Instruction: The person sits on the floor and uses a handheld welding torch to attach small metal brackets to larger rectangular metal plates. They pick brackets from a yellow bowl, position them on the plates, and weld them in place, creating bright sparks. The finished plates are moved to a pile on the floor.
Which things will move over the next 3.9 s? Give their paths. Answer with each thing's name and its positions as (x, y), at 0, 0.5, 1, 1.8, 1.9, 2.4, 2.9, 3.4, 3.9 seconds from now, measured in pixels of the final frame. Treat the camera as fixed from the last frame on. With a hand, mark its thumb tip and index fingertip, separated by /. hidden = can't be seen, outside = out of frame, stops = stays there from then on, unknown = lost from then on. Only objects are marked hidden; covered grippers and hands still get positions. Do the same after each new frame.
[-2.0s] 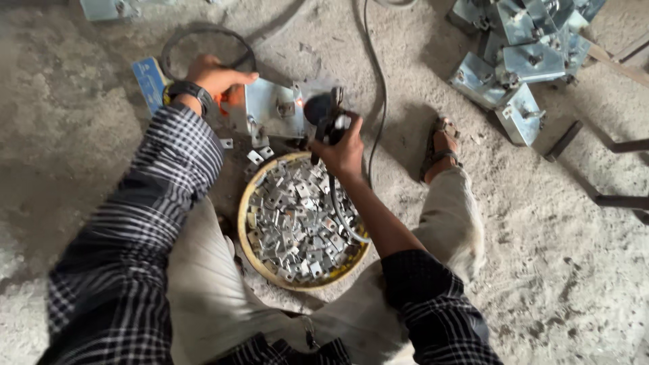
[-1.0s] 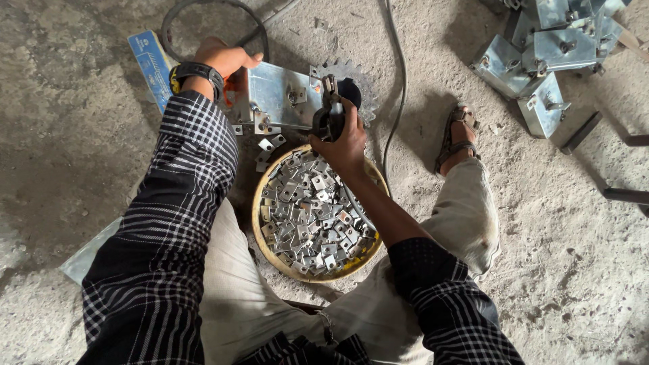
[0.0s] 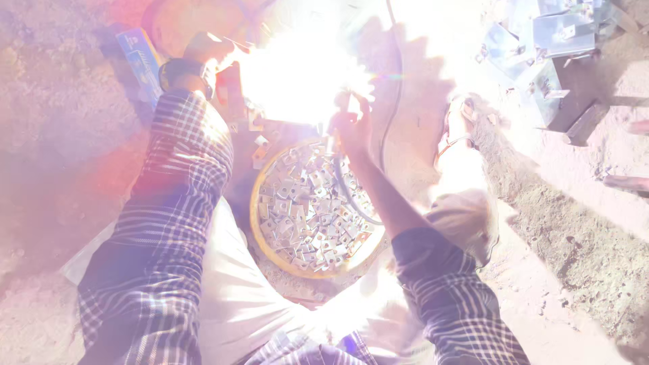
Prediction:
black welding electrode holder: (340, 106) (327, 100) (326, 103) (324, 103) (324, 103) (359, 80) (445, 93) (523, 122) (552, 148)
rectangular galvanized metal plate: (279, 89) (275, 91) (275, 91) (274, 89) (274, 89) (276, 86) (271, 84) (307, 96) outside
left hand: (248, 54)/(229, 57) (250, 54)/(231, 57) (251, 52)/(229, 50) (251, 53)/(227, 56) (249, 53)/(225, 56) (245, 52)/(225, 56) (243, 47)/(231, 58) (302, 84)/(293, 60) outside
right hand: (331, 119)/(349, 95) (308, 127)/(337, 88) (307, 129)/(334, 90) (307, 126)/(328, 90) (307, 125)/(328, 90) (342, 96)/(380, 69) (448, 80)/(470, 80) (564, 111)/(556, 125) (590, 142)/(576, 156)

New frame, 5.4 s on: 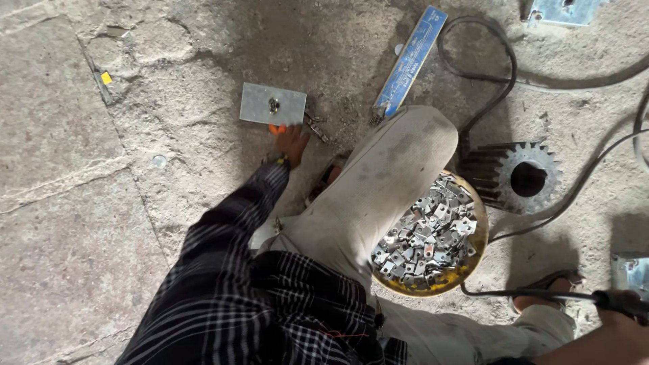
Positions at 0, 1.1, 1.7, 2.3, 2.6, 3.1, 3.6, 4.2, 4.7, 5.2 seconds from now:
black welding electrode holder: (624, 303) (623, 319) outside (621, 349) (605, 327) (592, 324) (593, 279) (547, 205) (537, 199) (538, 196)
rectangular galvanized metal plate: (273, 104) (392, 62) (523, 206) (520, 196) stops
left hand: (302, 147)/(307, 135) (372, 90)/(395, 54) (518, 238)/(527, 238) (449, 233)/(456, 219) (419, 249)/(431, 228) (440, 215)/(433, 211) (510, 162)/(511, 157) (505, 167)/(495, 167) stops
right hand: outside/(645, 317) outside outside outside/(648, 347) outside/(638, 326) (640, 319)/(623, 320) (604, 266)/(606, 269) (523, 195)/(564, 214) (502, 188)/(549, 204) (497, 186)/(546, 198)

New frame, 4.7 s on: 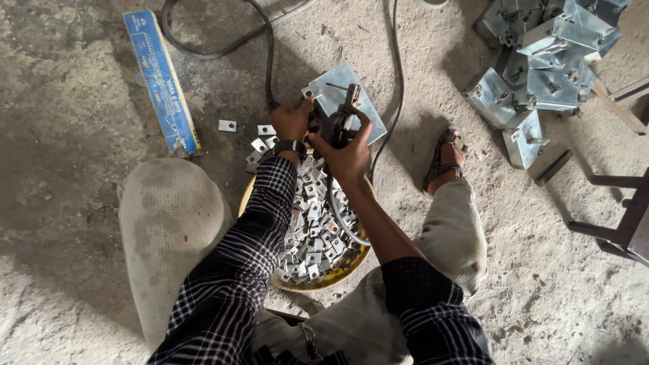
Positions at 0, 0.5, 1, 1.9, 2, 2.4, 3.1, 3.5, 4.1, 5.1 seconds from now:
black welding electrode holder: (343, 120) (340, 119) (337, 119) (331, 118) (329, 118) (340, 115) (334, 119) (329, 120) (337, 116) (330, 121)
left hand: (311, 100)/(308, 103) (311, 100)/(309, 106) (310, 100)/(309, 105) (310, 102)/(307, 106) (310, 102)/(307, 107) (312, 102)/(309, 109) (309, 103)/(307, 109) (305, 106)/(304, 110) (306, 105)/(306, 108) (298, 109)/(293, 117)
right hand: (311, 137)/(355, 114) (305, 139)/(348, 113) (306, 139)/(347, 111) (307, 139)/(345, 107) (307, 143)/(343, 107) (316, 131)/(347, 110) (309, 137)/(344, 111) (317, 141)/(333, 117) (308, 133)/(347, 107) (305, 136)/(338, 107)

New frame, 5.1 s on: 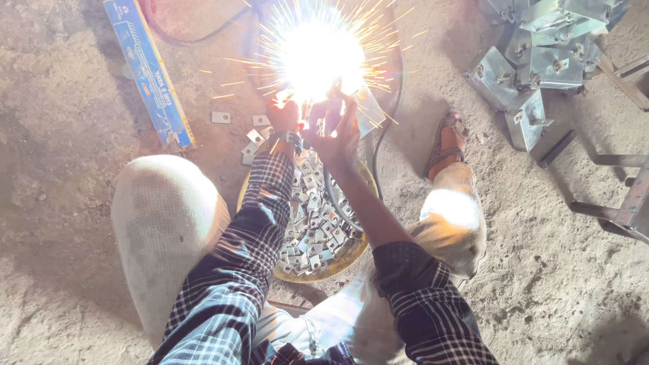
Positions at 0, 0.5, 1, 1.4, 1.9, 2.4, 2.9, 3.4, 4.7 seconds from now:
black welding electrode holder: (328, 106) (329, 104) (327, 108) (360, 93) (465, 109) (499, 149) (498, 158) (426, 124) (340, 121)
rectangular galvanized metal plate: (346, 93) (346, 93) (346, 93) (346, 93) (357, 95) (385, 131) (409, 161) (404, 161) (358, 112)
small metal bracket with hole: hidden hidden hidden hidden (291, 69) (289, 69) (285, 59) (336, 81) (334, 81)
left hand: (295, 93)/(290, 102) (304, 89)/(303, 99) (301, 94)/(301, 97) (294, 94)/(294, 90) (291, 79)/(288, 81) (339, 133)/(344, 133) (334, 109)/(314, 120) (282, 68)/(274, 59) (273, 50)/(265, 56)
right hand: (302, 124)/(335, 92) (303, 125)/(334, 93) (301, 125)/(335, 92) (340, 101)/(378, 83) (472, 93)/(498, 95) (506, 132)/(506, 134) (506, 143)/(504, 145) (418, 123)/(444, 120) (311, 140)/(351, 116)

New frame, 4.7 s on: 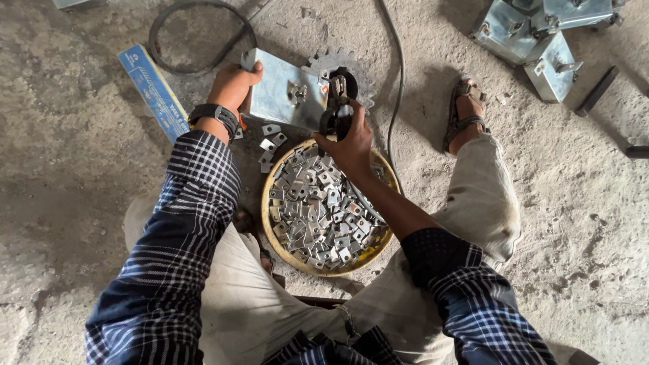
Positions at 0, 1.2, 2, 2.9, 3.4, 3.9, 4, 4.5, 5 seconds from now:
black welding electrode holder: (337, 109) (335, 109) (334, 107) (414, 73) (495, 52) (476, 67) (473, 70) (458, 81) (461, 75)
rectangular galvanized metal plate: (287, 92) (289, 92) (289, 91) (289, 94) (317, 107) (326, 113) (327, 114) (337, 87) (337, 87)
small metal bracket with hole: (323, 75) hidden (325, 71) hidden hidden hidden hidden (380, 93) (380, 93)
small metal bracket with hole: hidden hidden hidden hidden hidden hidden hidden (315, 172) (311, 123)
left hand: (262, 65)/(259, 73) (262, 65)/(259, 70) (260, 63)/(259, 66) (254, 75)/(255, 72) (317, 123)/(293, 118) (353, 164)/(344, 154) (355, 167)/(347, 156) (312, 176)/(309, 169) (306, 133)/(306, 132)
right hand: (315, 135)/(344, 102) (314, 137)/(344, 99) (310, 133)/(343, 98) (392, 76)/(438, 65) (471, 55)/(499, 68) (475, 91)/(500, 82) (459, 79)/(488, 76) (472, 64)/(501, 64) (469, 55)/(495, 54)

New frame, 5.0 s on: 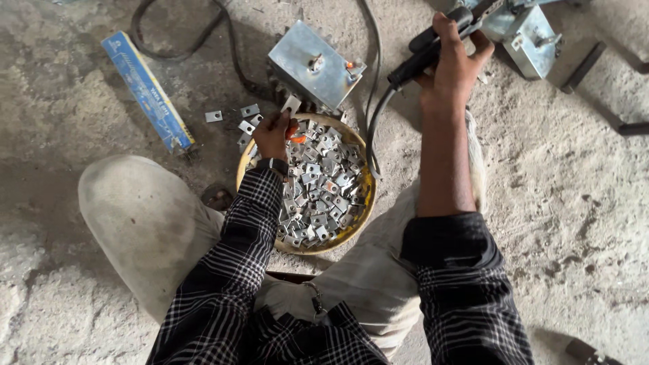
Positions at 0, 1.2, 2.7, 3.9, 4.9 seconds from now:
black welding electrode holder: (436, 46) (304, 74) (297, 82) (295, 85) (348, 58)
small metal bracket with hole: (291, 104) (283, 70) (284, 74) hidden (277, 74)
left hand: (286, 114)/(286, 115) (281, 76)/(278, 80) (281, 78)/(281, 86) (279, 85)/(279, 82) (274, 77)/(274, 80)
right hand: (442, 22)/(470, 25) (286, 99)/(319, 68) (279, 107)/(307, 70) (278, 105)/(298, 68) (331, 61)/(369, 46)

